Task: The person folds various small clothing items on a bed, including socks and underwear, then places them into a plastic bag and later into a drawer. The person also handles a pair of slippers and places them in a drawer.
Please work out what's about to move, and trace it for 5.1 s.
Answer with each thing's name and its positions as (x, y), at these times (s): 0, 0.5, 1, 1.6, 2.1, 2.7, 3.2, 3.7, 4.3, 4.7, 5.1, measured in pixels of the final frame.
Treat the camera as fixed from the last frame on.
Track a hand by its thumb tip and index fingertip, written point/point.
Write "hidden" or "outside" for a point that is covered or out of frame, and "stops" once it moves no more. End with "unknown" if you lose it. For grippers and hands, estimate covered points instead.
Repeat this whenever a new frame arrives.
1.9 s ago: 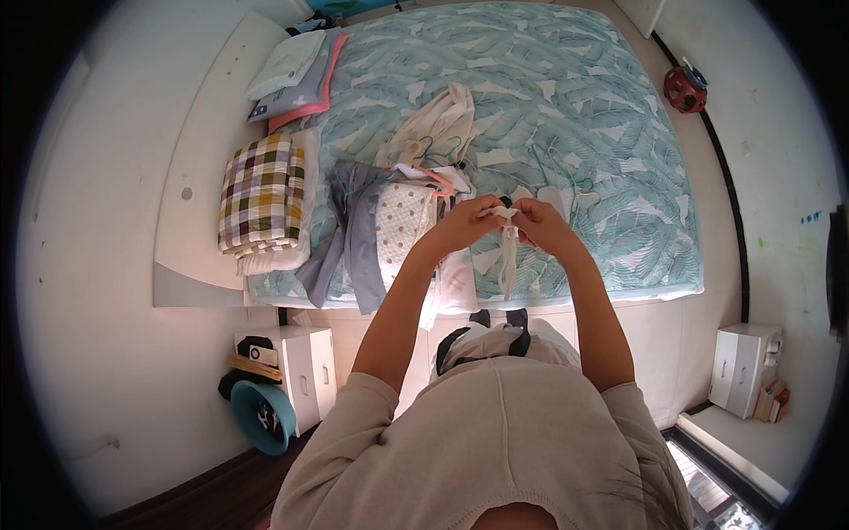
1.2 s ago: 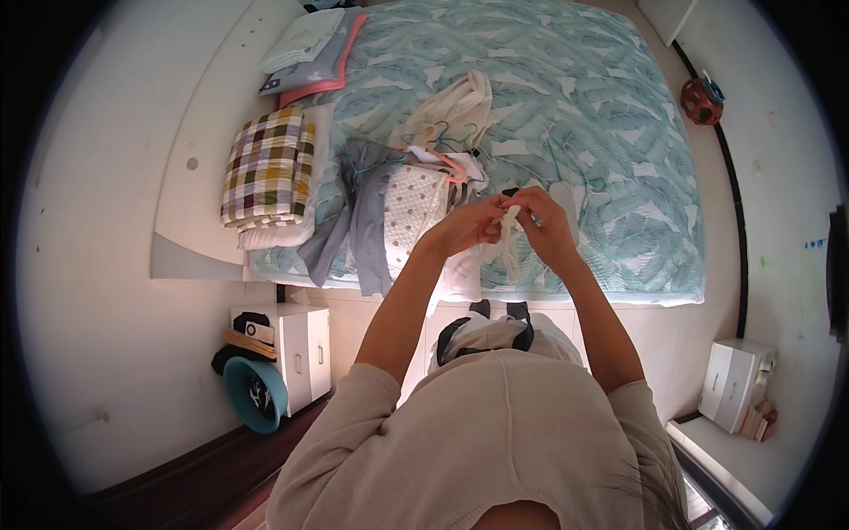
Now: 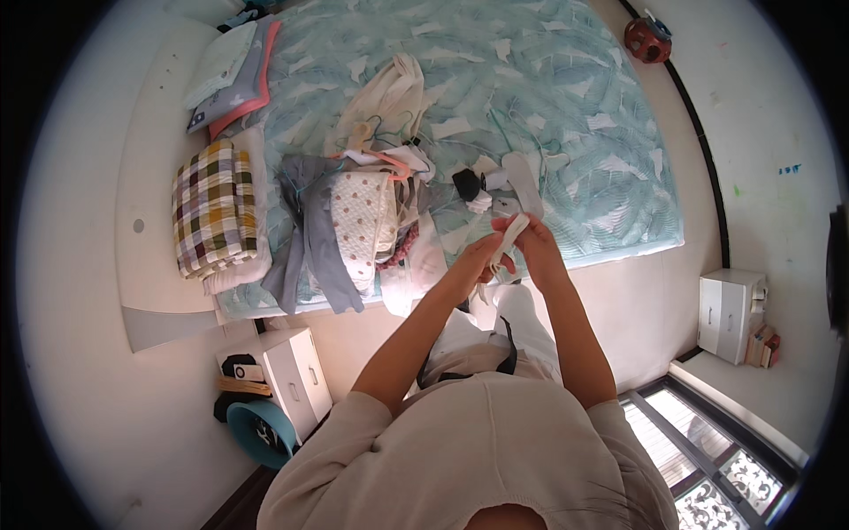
white shoelaces: (505, 244) (526, 231) (470, 197) (470, 188) (482, 204) (477, 191) (492, 211) (483, 207) (487, 200) (493, 205) (575, 220)
rolled black socks: (467, 184) (467, 184) (467, 184) (460, 180) (468, 181) (464, 182) (480, 200) (485, 204) (501, 196) (516, 207) (595, 224)
bunch of grey and white socks: (501, 193) (501, 193) (501, 193) (491, 187) (507, 192) (498, 231) (518, 216) (515, 199) (521, 199) (561, 218) (623, 247)
pair of white insoles: (523, 185) (523, 185) (523, 185) (523, 185) (523, 185) (523, 185) (523, 185) (518, 186) (520, 190) (559, 204) (623, 223)
left hand: (498, 238)/(510, 242) (518, 233)/(525, 245) (476, 207)/(467, 205) (470, 204)/(467, 196) (475, 209)/(474, 192) (474, 201)/(464, 192) (485, 217)/(473, 201) (489, 215)/(478, 206) (494, 205)/(490, 203) (503, 219)/(500, 209) (583, 237)/(573, 212)
right hand: (517, 224)/(508, 220) (529, 211)/(523, 211) (513, 208)/(512, 199) (493, 186)/(496, 173) (506, 195)/(513, 183) (508, 242)/(497, 210) (518, 222)/(529, 204) (514, 205)/(525, 185) (515, 205)/(524, 193) (562, 218)/(563, 212) (631, 252)/(620, 234)

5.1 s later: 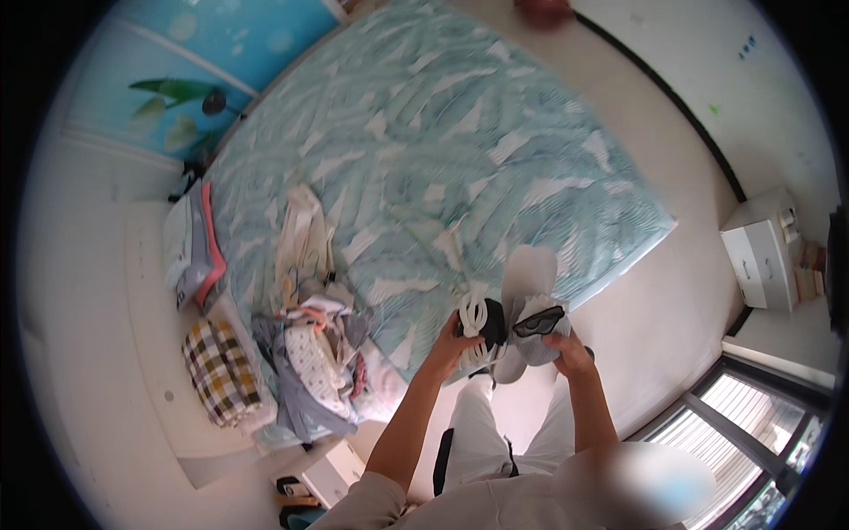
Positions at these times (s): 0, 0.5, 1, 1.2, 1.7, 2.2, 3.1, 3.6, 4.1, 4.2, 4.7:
white shoelaces: (472, 321) (704, 242) (746, 127) (741, 87) (674, 12) outside outside outside outside outside outside
rolled black socks: (491, 322) (712, 244) (752, 128) (746, 90) (677, 11) outside outside outside outside outside outside
bunch of grey and white socks: (540, 331) (755, 266) (782, 141) (773, 100) (699, 9) outside outside outside outside outside outside
pair of white insoles: (527, 305) (771, 246) (788, 121) (775, 81) outside outside outside outside outside outside outside
left hand: (484, 340)/(473, 308) (712, 266)/(696, 231) (759, 143)/(739, 121) (755, 104)/(734, 85) (692, 21)/(668, 15) outside outside outside outside outside outside
right hand: (548, 339)/(539, 310) (762, 273)/(748, 243) (789, 145)/(775, 129) (779, 103)/(765, 90) (706, 9)/(685, 1) outside outside outside outside outside outside

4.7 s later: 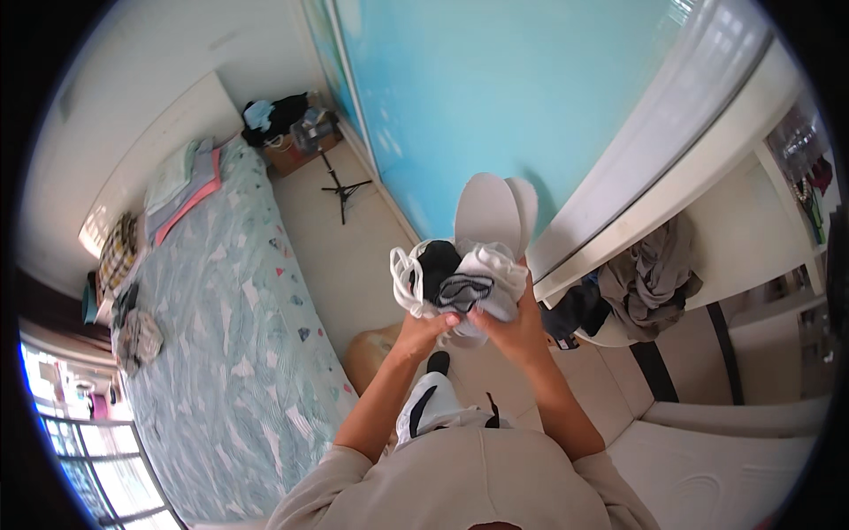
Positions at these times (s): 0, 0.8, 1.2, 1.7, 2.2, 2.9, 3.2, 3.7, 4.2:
white shoelaces: (409, 282) (426, 272) (412, 262) (375, 198) (356, 156) (401, 182) (385, 178) (327, 159) (273, 165)
rolled black socks: (436, 264) (465, 258) (443, 241) (398, 177) (371, 135) (421, 163) (405, 159) (355, 135) (294, 133)
rolled white socks: (417, 252) (459, 233) (432, 222) hidden hidden hidden hidden hidden hidden
bunch of grey and white socks: (483, 284) (507, 280) (491, 257) (442, 183) (412, 128) (461, 167) (440, 170) (383, 156) (318, 137)
pair of white insoles: (490, 240) (526, 223) (496, 204) (435, 147) (399, 110) (463, 140) (449, 148) (408, 131) (338, 112)
blue sliding wardrobe door: (491, 106) (499, 92) (467, 72) (411, 43) (365, 36) (339, 13) stops
white wooden drawer: hidden hidden (509, 180) (509, 180) (509, 180) (509, 180) (501, 172) (492, 186) (484, 170)
left hand: (456, 321)/(449, 273) (469, 309)/(472, 281) (460, 292)/(453, 262) (415, 210)/(412, 192) (398, 155)/(387, 145) (446, 186)/(437, 169) (417, 179)/(423, 171) (357, 164)/(376, 157) (301, 157)/(319, 142)
right hand: (470, 313)/(507, 253) (486, 310)/(562, 258) (472, 291)/(539, 233) (430, 204)/(467, 163) (401, 144)/(425, 120) (450, 189)/(488, 148) (507, 173)/(519, 154) (506, 189)/(507, 170) (425, 140)/(434, 114)

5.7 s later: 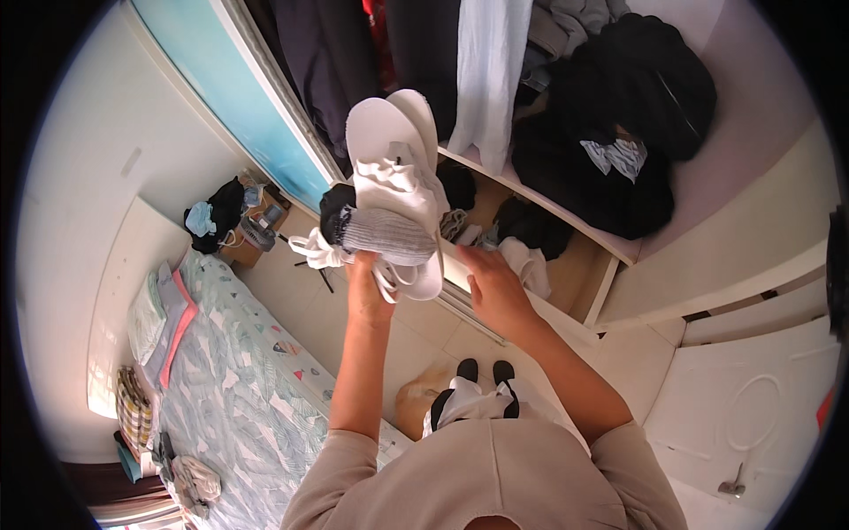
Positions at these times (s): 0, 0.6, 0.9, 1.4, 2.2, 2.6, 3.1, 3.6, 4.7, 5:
white shoelaces: (318, 249) (353, 250) (376, 234) (313, 218) (308, 224) (380, 250) (430, 229) (513, 278) (407, 151) (491, 185)
rolled black socks: (338, 209) (378, 213) (407, 205) (311, 177) (314, 181) (407, 208) (472, 217) (501, 259) (483, 305) (483, 305)
rolled white socks: hidden hidden hidden hidden hidden hidden hidden (473, 222) (463, 260) (463, 260)
bunch of grey and white socks: (390, 212) (449, 224) (487, 208) (466, 220) (451, 251) (451, 247) (451, 241) stops
pair of white insoles: (395, 179) (434, 176) (449, 179) (353, 166) (357, 166) (459, 202) (609, 177) (612, 180) (593, 198) (599, 201)
white wooden drawer: (471, 276) (423, 323) stops
left hand: (369, 246)/(364, 223) (416, 262)/(397, 227) (434, 247)/(411, 219) (348, 206)/(322, 187) (355, 207)/(321, 186) (436, 247)/(415, 225) (478, 250)/(457, 234) (475, 282)/(482, 233) (452, 192)/(448, 197) (480, 200)/(479, 192)
right hand: (475, 280)/(464, 248) (462, 296)/(504, 203) (493, 209)/(492, 180) (487, 235)/(473, 197) (475, 252)/(441, 228) (470, 209)/(459, 201) (610, 183)/(613, 175) (615, 188)/(619, 178) (604, 199)/(601, 186) (612, 200)/(609, 189)

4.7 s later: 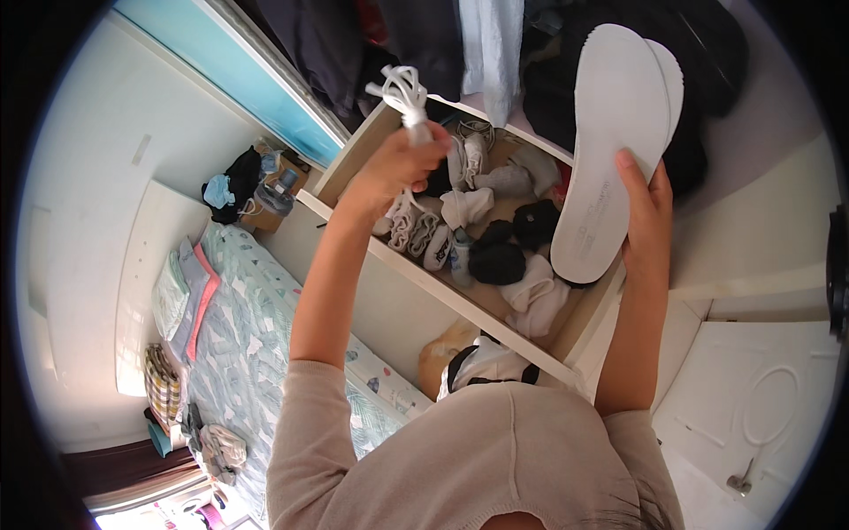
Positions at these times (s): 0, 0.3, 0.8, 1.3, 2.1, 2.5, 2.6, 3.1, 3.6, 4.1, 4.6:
white shoelaces: (406, 103) (505, 137) (490, 136) (475, 136) stops
bunch of grey and white socks: (466, 160) (466, 160) (466, 160) (466, 160) (466, 160) (466, 160) (466, 160) (466, 160) (466, 160) (466, 160) (393, 167)
pair of white insoles: (614, 150) (622, 153) (632, 159) (590, 151) (540, 176) (486, 149) (458, 147) (415, 118) stops
left hand: (454, 143)/(452, 149) (493, 153)/(492, 144) (514, 139)/(506, 127) (486, 180)/(485, 168) (482, 206)/(483, 188) (452, 202)/(448, 178) (426, 182)/(416, 166) (418, 150)/(394, 118) (415, 161)/(404, 142) (382, 194)/(382, 179) (409, 185)/(398, 169)
right hand: (628, 151)/(624, 137) (637, 153)/(634, 141) (643, 166)/(638, 155) (598, 157)/(607, 144) (585, 173)/(580, 171) (532, 155)/(532, 156) (507, 140)/(506, 145) (450, 112)/(452, 107) (482, 169)/(484, 155) (504, 194)/(498, 175) (456, 193)/(441, 170)

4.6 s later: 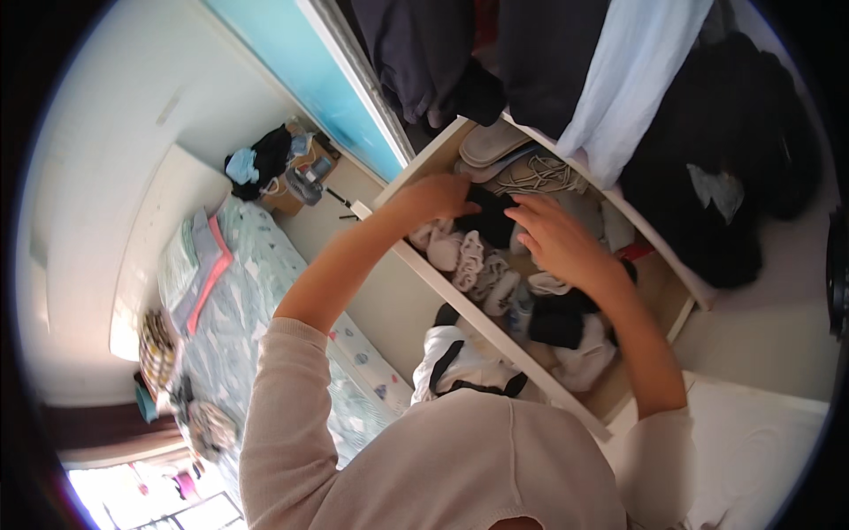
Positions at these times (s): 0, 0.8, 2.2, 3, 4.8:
bunch of grey and white socks: (521, 240) hidden (522, 247) (524, 257) (526, 243)
folded black socks: (487, 216) (474, 213) hidden (450, 186) (450, 186)
folded grey socks: (584, 215) (584, 215) (582, 239) (612, 229) hidden
left hand: (469, 212)/(458, 191) (470, 192)/(475, 184) (483, 216)/(516, 199) (501, 233)/(518, 222) (525, 255)/(545, 247)
right hand: (528, 238)/(517, 211) (517, 212)/(506, 197) (590, 254)/(600, 223) (551, 267)/(563, 258) (549, 282)/(548, 270)

